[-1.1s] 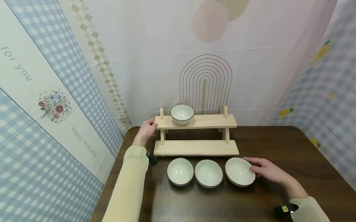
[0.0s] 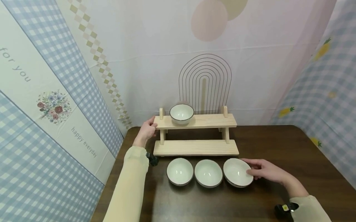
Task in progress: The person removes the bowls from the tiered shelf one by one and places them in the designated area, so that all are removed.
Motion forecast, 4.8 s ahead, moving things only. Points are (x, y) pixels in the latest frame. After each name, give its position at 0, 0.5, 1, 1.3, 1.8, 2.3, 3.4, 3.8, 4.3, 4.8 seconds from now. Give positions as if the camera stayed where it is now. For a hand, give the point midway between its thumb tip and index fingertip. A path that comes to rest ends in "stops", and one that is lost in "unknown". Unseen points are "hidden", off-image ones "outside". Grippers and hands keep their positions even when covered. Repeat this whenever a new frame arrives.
white ceramic bowl with dark rim: (238, 173) (236, 180) stops
right hand: (245, 165) (248, 161) (246, 146) (235, 141) (218, 135) (205, 123) (193, 111) (193, 111) stops

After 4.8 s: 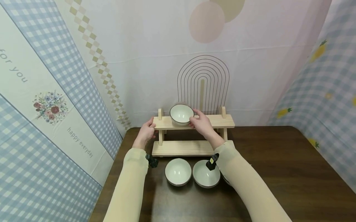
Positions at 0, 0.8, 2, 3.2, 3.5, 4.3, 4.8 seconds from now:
white ceramic bowl with dark rim: (182, 115) (184, 117) (187, 129) (220, 146) (230, 149) (250, 158) (260, 165)
right hand: (193, 113) (195, 117) (198, 129) (230, 145) (240, 148) (260, 156) (269, 160)

